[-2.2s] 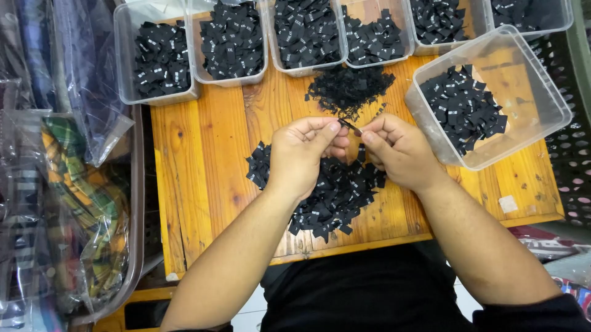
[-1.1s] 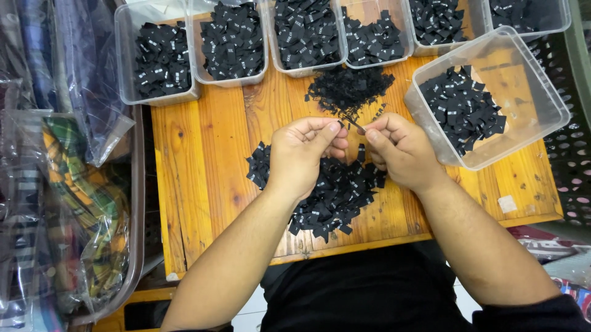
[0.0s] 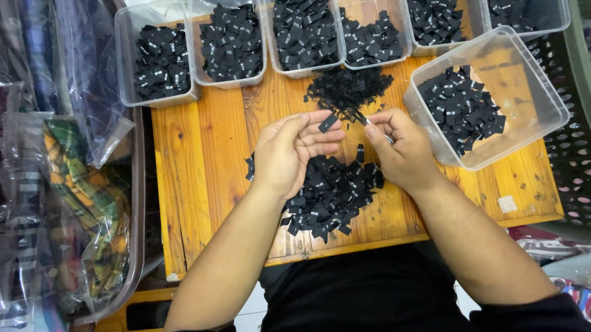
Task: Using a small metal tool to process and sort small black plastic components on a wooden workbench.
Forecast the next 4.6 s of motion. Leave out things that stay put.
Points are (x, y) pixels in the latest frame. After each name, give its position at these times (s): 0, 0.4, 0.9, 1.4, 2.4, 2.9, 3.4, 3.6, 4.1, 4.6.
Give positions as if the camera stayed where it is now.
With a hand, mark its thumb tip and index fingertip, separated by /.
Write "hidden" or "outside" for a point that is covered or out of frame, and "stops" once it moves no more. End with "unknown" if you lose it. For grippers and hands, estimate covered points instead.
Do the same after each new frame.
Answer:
metal thread snips: (366, 122) (368, 126) (375, 113) (384, 99) (378, 127) (369, 141) (363, 148) (364, 141) (363, 136) (359, 125)
small black label: (328, 123) (353, 126) hidden hidden hidden hidden hidden hidden hidden hidden
small black label: hidden hidden hidden hidden hidden (348, 150) (349, 149) (346, 146) (339, 137) (319, 130)
left hand: (306, 117)/(329, 115) (350, 131)/(352, 110) (455, 97)/(458, 65) (342, 152)/(346, 156) (331, 154)/(338, 151) (340, 141)/(347, 148) (339, 139)/(347, 144) (339, 143)/(339, 130) (344, 142)/(341, 130) (322, 133)/(320, 117)
right hand: (369, 126)/(366, 119) (358, 126)/(363, 117) (381, 120)/(387, 113) (393, 109)/(388, 99) (372, 124)/(369, 124) (376, 136)/(356, 141) (374, 148)/(357, 151) (376, 142)/(360, 142) (374, 139)/(358, 136) (366, 133)/(357, 122)

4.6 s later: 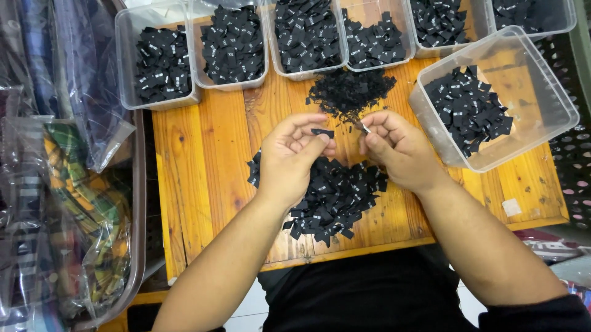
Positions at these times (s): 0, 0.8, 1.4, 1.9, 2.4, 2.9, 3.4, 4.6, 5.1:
metal thread snips: (363, 127) (354, 137) (354, 140) (358, 145) (359, 147) (360, 147) (360, 147) (359, 139) (357, 144)
small black label: (322, 133) (332, 134) (330, 131) (336, 137) stops
left hand: (326, 136)/(323, 120) (333, 136)/(329, 127) (331, 136)/(326, 125) (334, 138)/(333, 130) (337, 142)/(336, 134) stops
right hand: (370, 136)/(360, 124) (363, 144)/(355, 136) (362, 146)/(353, 137) (360, 150)/(355, 142) (361, 151)/(356, 144) (360, 151)/(356, 144) (357, 151)/(354, 143) (366, 144)/(360, 141) (359, 146)/(355, 142)

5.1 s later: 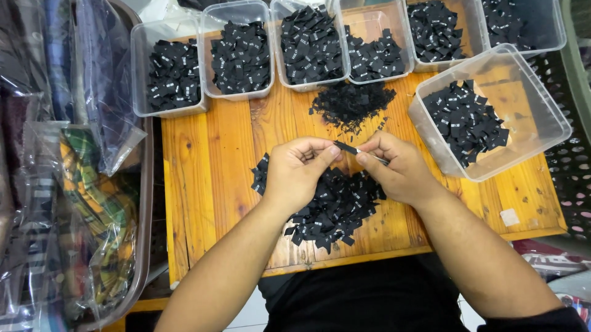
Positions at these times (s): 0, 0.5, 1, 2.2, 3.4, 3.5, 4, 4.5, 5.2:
metal thread snips: (358, 152) (360, 147) (359, 153) (375, 138) (397, 130) (399, 134) (393, 134) (388, 133) (387, 134)
small black label: (338, 145) (336, 142) (339, 146) (339, 144) (363, 151) (365, 153) (470, 138) hidden hidden
left hand: (338, 147)/(339, 143) (335, 144)/(335, 139) (337, 150)/(338, 143) (325, 146)/(335, 130) (359, 155)/(355, 149) (362, 154)/(356, 151) (461, 140)/(457, 138) (373, 131)/(387, 128) (297, 161)/(304, 148)
right hand: (360, 154)/(356, 150) (366, 151)/(361, 147) (359, 155)/(356, 151) (380, 142)/(375, 136) (394, 130)/(393, 117) (391, 131)/(392, 117) (391, 127)/(394, 97) (376, 136)/(379, 120) (379, 129)/(378, 117)

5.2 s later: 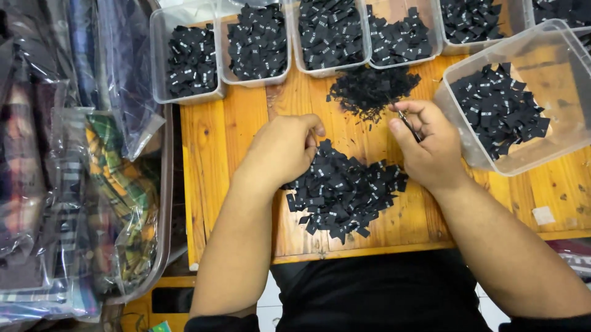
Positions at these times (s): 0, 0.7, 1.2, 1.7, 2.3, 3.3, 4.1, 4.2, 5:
metal thread snips: (406, 124) (387, 130) (364, 133) (383, 129) (378, 137) (402, 125) (407, 116) (410, 116) (401, 129)
small black label: hidden hidden hidden hidden hidden (348, 120) (365, 125) (365, 125) (374, 125)
left hand: (310, 151)/(318, 138) (319, 153)/(320, 153) (326, 154)/(325, 153) (315, 164)/(319, 164) (316, 165)/(324, 162) (346, 124)/(347, 110) (360, 125)/(367, 119) (362, 125)/(368, 119) (371, 132)/(384, 130)
right hand: (398, 119)/(397, 105) (376, 135)/(379, 118) (362, 143)/(361, 126) (376, 133)/(381, 121) (366, 145)/(374, 129) (382, 129)/(382, 116) (388, 118)/(386, 113) (391, 114)/(391, 115) (379, 137)/(382, 136)

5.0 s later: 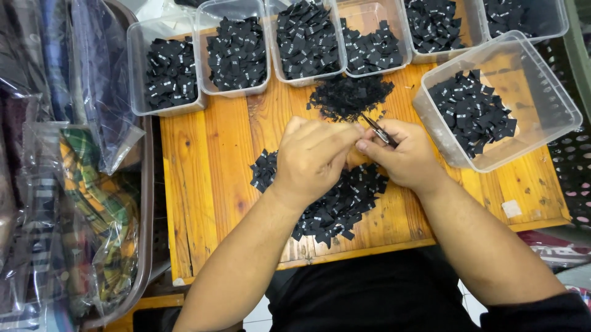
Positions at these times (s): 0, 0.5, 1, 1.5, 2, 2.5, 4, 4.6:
metal thread snips: (380, 133) (382, 136) (369, 124) (369, 127) (396, 122) (377, 128) (361, 137) (366, 141)
left hand: (352, 136)/(364, 134) (362, 140)/(359, 126) (343, 133)/(336, 113) (345, 133)/(339, 104) (329, 123)/(341, 110) (346, 136)/(346, 127) stops
right hand: (360, 142)/(362, 140) (360, 137)/(362, 135) (380, 124)/(366, 119) (377, 132)/(363, 127) (369, 128)/(368, 130) (358, 130)/(356, 122) (357, 141)/(354, 136) (360, 141)/(359, 136)

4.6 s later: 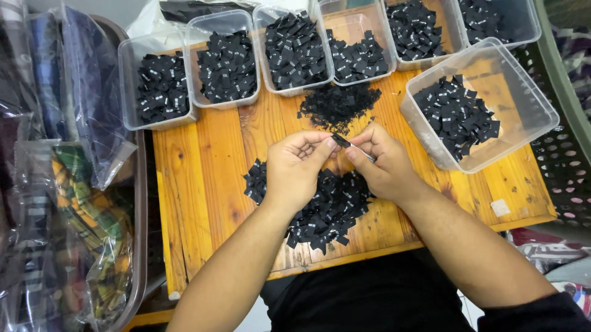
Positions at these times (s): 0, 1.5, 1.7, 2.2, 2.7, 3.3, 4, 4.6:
metal thread snips: (356, 148) (359, 135) (361, 133) (363, 142) (451, 107) (446, 157) (395, 182) (380, 167)
small black label: (338, 139) (325, 137) (327, 134) (341, 144) hidden hidden hidden hidden
left hand: (333, 142)/(334, 134) (318, 132)/(328, 125) (309, 130)/(327, 124) (339, 155)/(340, 136) (303, 145)/(317, 142) (352, 184)/(365, 175) (360, 176)/(366, 172) (353, 170)/(354, 163)
right hand: (349, 148)/(348, 143) (361, 140)/(360, 134) (362, 139)/(360, 131) (347, 144)/(346, 140) (453, 123)/(458, 104) (439, 165)/(454, 156) (388, 183)/(382, 159) (361, 178)/(362, 167)

